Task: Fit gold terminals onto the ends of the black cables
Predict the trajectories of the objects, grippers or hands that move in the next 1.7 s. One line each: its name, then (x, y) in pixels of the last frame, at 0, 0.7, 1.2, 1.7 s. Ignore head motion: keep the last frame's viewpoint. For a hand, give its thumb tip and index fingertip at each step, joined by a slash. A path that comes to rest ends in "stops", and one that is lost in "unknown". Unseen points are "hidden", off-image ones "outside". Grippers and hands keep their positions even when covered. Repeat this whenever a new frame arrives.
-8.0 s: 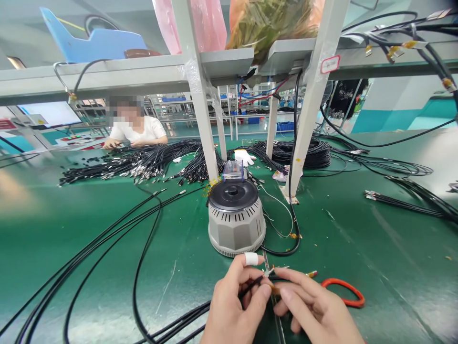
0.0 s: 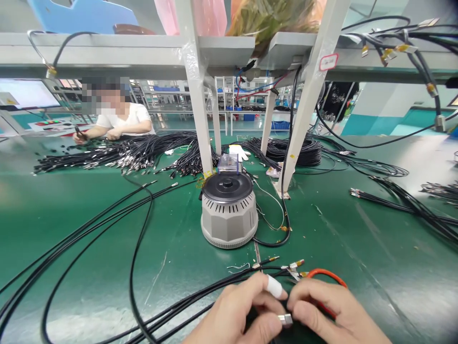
black cable with silver connector: (278, 274) (284, 275) (294, 298) (283, 293)
black cable with silver connector: (281, 320) (260, 303) hidden hidden
left hand: (281, 321)/(284, 307) (238, 281)/(245, 287) (286, 295)/(287, 292) (276, 299)/(279, 288)
right hand: (293, 305)/(297, 316) (313, 273)/(303, 267) (297, 288)/(301, 307) (287, 272)/(287, 283)

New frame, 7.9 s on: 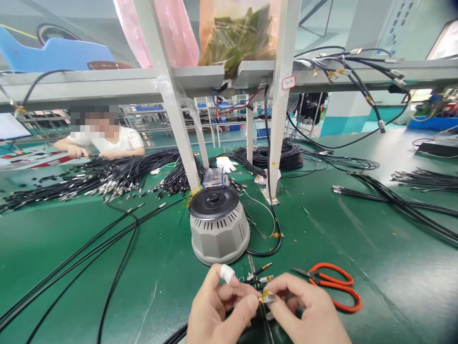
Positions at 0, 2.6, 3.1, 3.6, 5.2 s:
black cable with silver connector: (263, 299) (269, 316) (268, 306) (267, 312) (271, 311)

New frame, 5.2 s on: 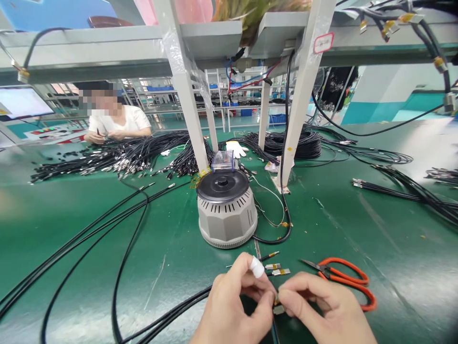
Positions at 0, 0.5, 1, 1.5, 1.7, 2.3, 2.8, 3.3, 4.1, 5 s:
black cable with silver connector: (276, 298) (277, 296) (275, 298) (274, 301) (275, 299) (274, 303) (275, 306) (279, 296) (280, 321) outside
left hand: (270, 298)/(263, 288) (270, 299)/(269, 286) (273, 296)/(264, 287) (270, 291)/(256, 281) (271, 297)/(265, 275) (270, 289)/(262, 286) (267, 298)/(264, 293) (281, 297)/(272, 280) (263, 314)/(267, 313) (269, 332)/(275, 327)
right hand: (279, 291)/(281, 306) (280, 292)/(278, 291) (283, 299)/(272, 295) (281, 304)/(272, 302) (281, 297)/(272, 292) (283, 299)/(274, 293) (283, 307)/(273, 304) (286, 291)/(282, 291) (292, 310)/(294, 330) (289, 334)/outside

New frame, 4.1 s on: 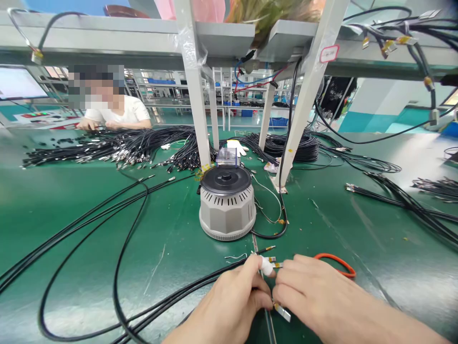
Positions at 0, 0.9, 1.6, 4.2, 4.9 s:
black cable with silver connector: (275, 305) (277, 329) (279, 332) (255, 287) (256, 273)
left hand: (260, 299)/(264, 296) (265, 313)/(272, 308) (264, 319)/(271, 306) (261, 266)/(241, 251) (258, 252)/(256, 255)
right hand: (286, 296)/(288, 312) (285, 312)/(292, 331) (292, 316)/(294, 338) unknown

